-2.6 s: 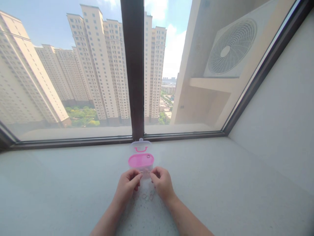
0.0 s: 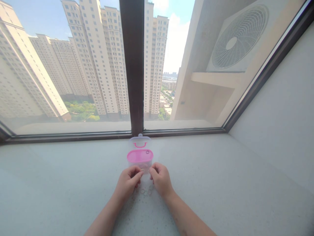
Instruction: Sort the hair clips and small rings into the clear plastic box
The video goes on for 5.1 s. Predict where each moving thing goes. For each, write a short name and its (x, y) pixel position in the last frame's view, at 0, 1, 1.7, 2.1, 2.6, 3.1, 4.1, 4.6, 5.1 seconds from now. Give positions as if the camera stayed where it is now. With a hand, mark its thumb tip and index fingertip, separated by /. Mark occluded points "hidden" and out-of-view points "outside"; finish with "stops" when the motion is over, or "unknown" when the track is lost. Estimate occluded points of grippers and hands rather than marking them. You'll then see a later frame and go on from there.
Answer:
right hand: (151, 170)/(152, 176) (149, 170)/(148, 173) (147, 170)/(147, 170) (147, 170)/(146, 170) (147, 170)/(146, 170) (148, 169)/(146, 172) (149, 170)/(145, 170) (148, 169)/(146, 175) (143, 173)/(142, 179)

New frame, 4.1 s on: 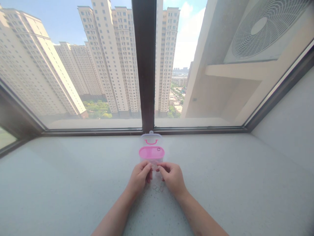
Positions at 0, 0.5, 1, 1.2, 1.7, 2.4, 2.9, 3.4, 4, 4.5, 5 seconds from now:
left hand: (152, 164)/(152, 172) (152, 165)/(152, 172) (153, 165)/(152, 171) (153, 165)/(152, 170) (154, 166)/(153, 172) (157, 171)/(157, 175) (155, 167)/(154, 173) stops
right hand: (159, 166)/(156, 166) (158, 166)/(157, 171) (154, 169)/(153, 175) (154, 168)/(154, 174) stops

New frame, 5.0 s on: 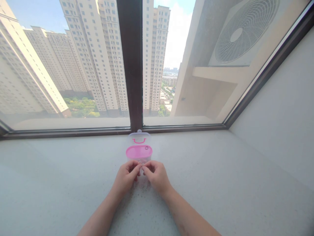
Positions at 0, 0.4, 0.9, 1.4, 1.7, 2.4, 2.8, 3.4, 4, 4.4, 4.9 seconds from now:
right hand: (144, 167)/(143, 171) (145, 166)/(145, 169) (146, 165)/(145, 168) (144, 167)/(144, 170) (144, 164)/(144, 167) (143, 163)/(142, 165) (143, 164)/(141, 165) (146, 164)/(145, 165) stops

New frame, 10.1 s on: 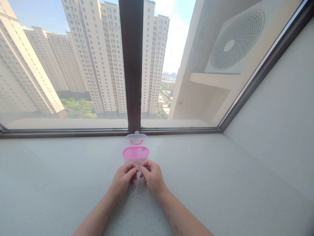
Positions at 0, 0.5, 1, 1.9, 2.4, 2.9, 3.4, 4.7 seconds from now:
left hand: (139, 168)/(137, 174) (141, 169)/(140, 176) (140, 168)/(140, 176) (140, 167)/(141, 170) (139, 166)/(139, 171) (139, 167)/(139, 170) (139, 168)/(140, 169) (138, 166)/(138, 167)

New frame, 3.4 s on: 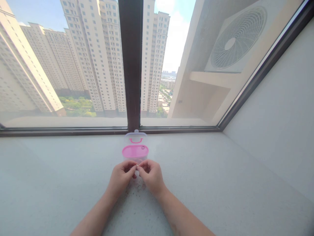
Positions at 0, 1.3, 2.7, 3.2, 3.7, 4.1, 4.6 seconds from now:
small metal ring: (137, 166) (137, 165) (127, 146) (127, 149) (128, 149) stops
left hand: (138, 166)/(139, 167) (138, 165)/(138, 165) (125, 148)/(130, 141) (125, 148)/(129, 141) (129, 156)/(128, 157) (133, 189)/(137, 186) (136, 185)/(139, 184)
right hand: (138, 167)/(138, 169) (138, 168)/(137, 169) (138, 166)/(136, 165) (138, 166)/(136, 165) (139, 163)/(138, 164) (141, 161)/(141, 163) (142, 167)/(141, 165)

